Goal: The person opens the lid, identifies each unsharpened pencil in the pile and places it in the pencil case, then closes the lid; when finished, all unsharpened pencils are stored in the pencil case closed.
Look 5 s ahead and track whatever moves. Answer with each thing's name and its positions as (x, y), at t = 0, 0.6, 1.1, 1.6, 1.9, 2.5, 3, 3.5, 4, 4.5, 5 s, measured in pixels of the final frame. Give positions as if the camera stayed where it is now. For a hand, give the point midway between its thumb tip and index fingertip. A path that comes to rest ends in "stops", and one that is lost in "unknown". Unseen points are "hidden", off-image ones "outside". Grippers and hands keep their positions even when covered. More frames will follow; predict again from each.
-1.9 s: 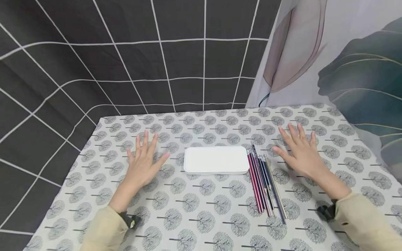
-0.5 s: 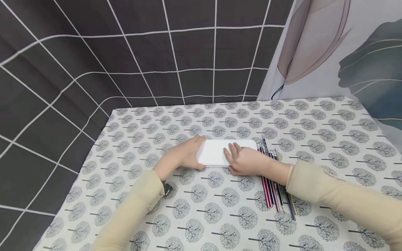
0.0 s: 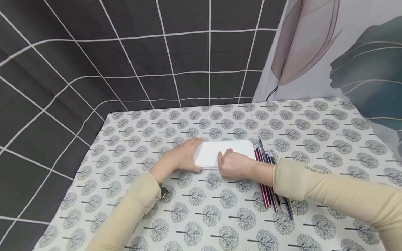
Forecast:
white pencil case: (224, 153) (223, 154) (222, 153) (222, 144) stops
red striped pencil: (260, 179) (260, 179) (260, 179) (260, 179) (260, 179) (260, 179) (260, 178) (257, 178) (266, 177) (269, 169) (264, 123)
left hand: (205, 157) (205, 156) (200, 151) (197, 150) (199, 152) (199, 157) stops
right hand: (223, 161) (224, 161) (245, 147) (246, 117) (249, 115) (265, 157) (260, 172) (258, 175) (264, 172) (270, 165) (265, 125)

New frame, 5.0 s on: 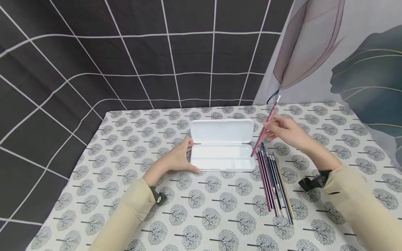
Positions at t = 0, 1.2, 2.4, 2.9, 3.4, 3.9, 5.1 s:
red striped pencil: (266, 126) (224, 156) hidden hidden hidden hidden hidden
right hand: (267, 128) (235, 158) (250, 155) (264, 165) (262, 166) (261, 167) (262, 161)

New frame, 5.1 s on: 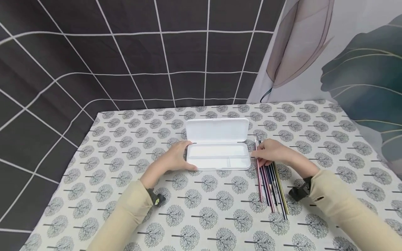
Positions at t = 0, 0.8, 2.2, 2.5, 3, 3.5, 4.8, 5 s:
red striped pencil: (258, 171) (248, 130) (218, 152) stops
dark blue pencil: (263, 178) (263, 178) (263, 178) (263, 178) (263, 178) (261, 176) (253, 123) (244, 128)
right hand: (257, 159) (251, 124) (233, 153) (246, 148) (263, 158) (258, 165) (257, 116) (247, 122)

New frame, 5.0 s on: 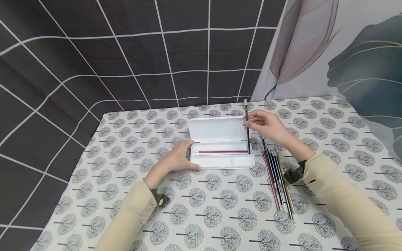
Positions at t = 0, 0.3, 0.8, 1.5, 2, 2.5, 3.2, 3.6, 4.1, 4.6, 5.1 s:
dark blue pencil: (247, 127) (241, 133) (226, 146) (224, 154) stops
red striped pencil: (271, 181) (271, 181) (271, 181) (271, 181) (271, 181) (271, 181) (271, 180) (271, 180) (271, 181) (271, 180) (268, 163)
right hand: (250, 120) (243, 131) (233, 150) (234, 154) (255, 151) (267, 160) (266, 162) (267, 161) (267, 162) (267, 163) (264, 146)

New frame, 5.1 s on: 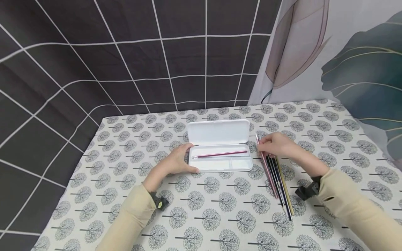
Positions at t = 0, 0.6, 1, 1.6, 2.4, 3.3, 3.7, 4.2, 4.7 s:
red striped pencil: (266, 165) (248, 132) (227, 142) (220, 152) stops
dark blue pencil: (281, 189) (281, 189) (281, 189) (281, 189) (281, 189) (281, 189) (283, 188) (281, 189) (282, 159)
right hand: (262, 148) (253, 122) (233, 146) (230, 156) (261, 159) (280, 164) (278, 168) (275, 167) (286, 138)

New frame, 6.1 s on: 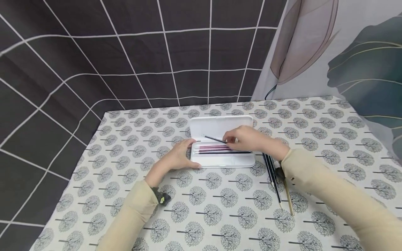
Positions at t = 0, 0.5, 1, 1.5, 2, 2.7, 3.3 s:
dark blue pencil: (227, 143) (222, 150) stops
gold pencil: (285, 184) (285, 184) (285, 184) (285, 184) (286, 182) (290, 159) (268, 119)
right hand: (229, 144) (226, 152) (240, 147) (271, 151) (287, 169) (289, 148) (270, 114)

